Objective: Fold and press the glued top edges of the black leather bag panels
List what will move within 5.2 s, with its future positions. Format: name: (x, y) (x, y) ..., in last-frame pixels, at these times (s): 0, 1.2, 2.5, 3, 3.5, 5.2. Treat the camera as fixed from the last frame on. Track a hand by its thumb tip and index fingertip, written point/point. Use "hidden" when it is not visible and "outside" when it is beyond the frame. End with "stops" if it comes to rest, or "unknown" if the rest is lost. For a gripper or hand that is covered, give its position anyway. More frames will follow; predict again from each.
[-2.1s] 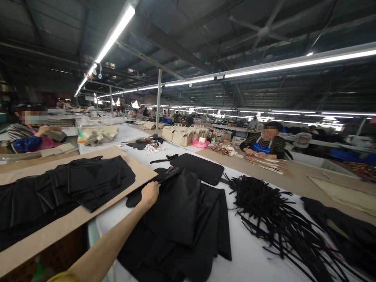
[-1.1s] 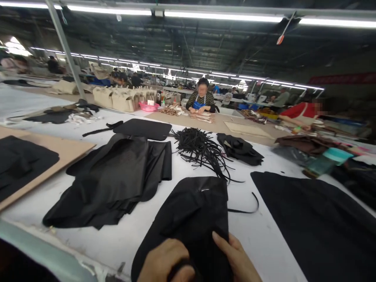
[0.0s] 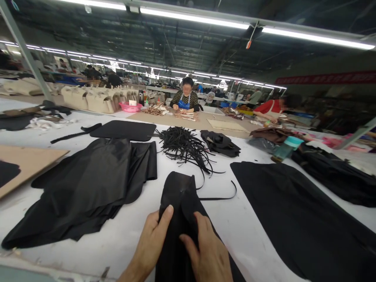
black leather bag panel with slit: (183, 231) (193, 233) (190, 244) (185, 248) (180, 251) (175, 253)
left hand: (178, 208)/(178, 225) (147, 195)/(147, 196) unknown
right hand: (187, 235)/(191, 216) (246, 200)/(247, 216) (245, 218)/(235, 221) (234, 223)/(230, 236) (235, 225)/(231, 231) (205, 188)/(205, 193)

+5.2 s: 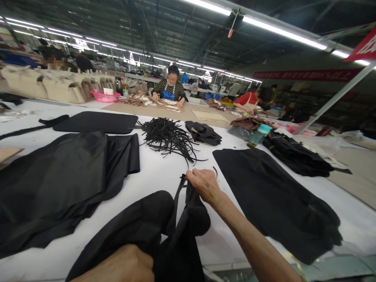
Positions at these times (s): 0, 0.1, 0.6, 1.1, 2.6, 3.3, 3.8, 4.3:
black leather bag panel with slit: (159, 239) (161, 242) (155, 239) (158, 243) (175, 236) (168, 238) (170, 229) (158, 227)
right hand: (187, 175)/(188, 180) (188, 172)/(187, 176) (202, 202)/(194, 205) (207, 187)/(211, 199) (227, 191)/(225, 185) (206, 273)/(203, 233) (192, 211)/(189, 204) (149, 185)/(152, 188)

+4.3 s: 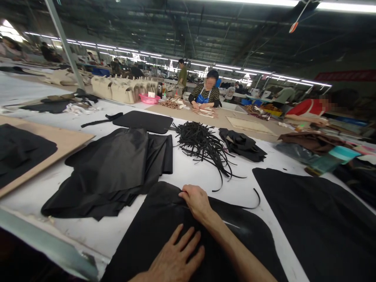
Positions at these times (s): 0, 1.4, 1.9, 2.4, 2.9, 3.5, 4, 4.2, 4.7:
black leather bag panel with slit: (188, 243) (211, 269) (211, 272) (209, 265) (210, 264) (205, 261) (206, 263) (211, 262) (209, 264)
left hand: (197, 271)/(205, 250) outside/(206, 263) (204, 227)/(208, 236) (201, 223)/(206, 228) (201, 221)/(206, 229) (191, 215)/(199, 217) (193, 248)/(195, 219) (193, 249)/(197, 219) (175, 228)/(179, 206)
right hand: (182, 192)/(184, 195) outside (227, 240)/(219, 239) (224, 230)/(219, 233) (222, 228)/(219, 231) (222, 230)/(220, 234) (237, 225)/(235, 229) (264, 238)/(256, 233) (272, 269)/(262, 252)

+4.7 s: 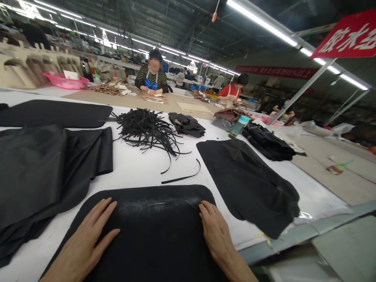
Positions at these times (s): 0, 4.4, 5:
black leather bag panel with slit: (156, 239) (146, 231) (148, 236)
left hand: (116, 228)/(118, 203) (163, 266)/(170, 245) (96, 210)/(110, 204)
right hand: (205, 212)/(199, 204) (187, 180)/(182, 178) (198, 190)/(196, 184)

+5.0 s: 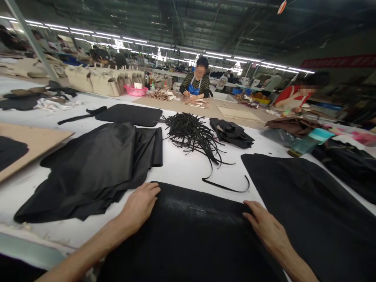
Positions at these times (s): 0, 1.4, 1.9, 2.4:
black leather bag panel with slit: (191, 239) (199, 224) (201, 218) (197, 228)
left hand: (154, 197)/(162, 195) (162, 187)/(159, 182) unknown
right hand: (246, 211)/(243, 203) (245, 199)/(247, 207) (249, 205)/(241, 202) (247, 202)/(243, 193)

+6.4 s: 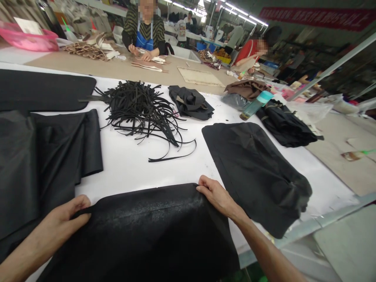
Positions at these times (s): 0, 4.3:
black leather bag panel with slit: (150, 239) (126, 249)
left hand: (93, 214)/(87, 215) (101, 242)/(102, 217)

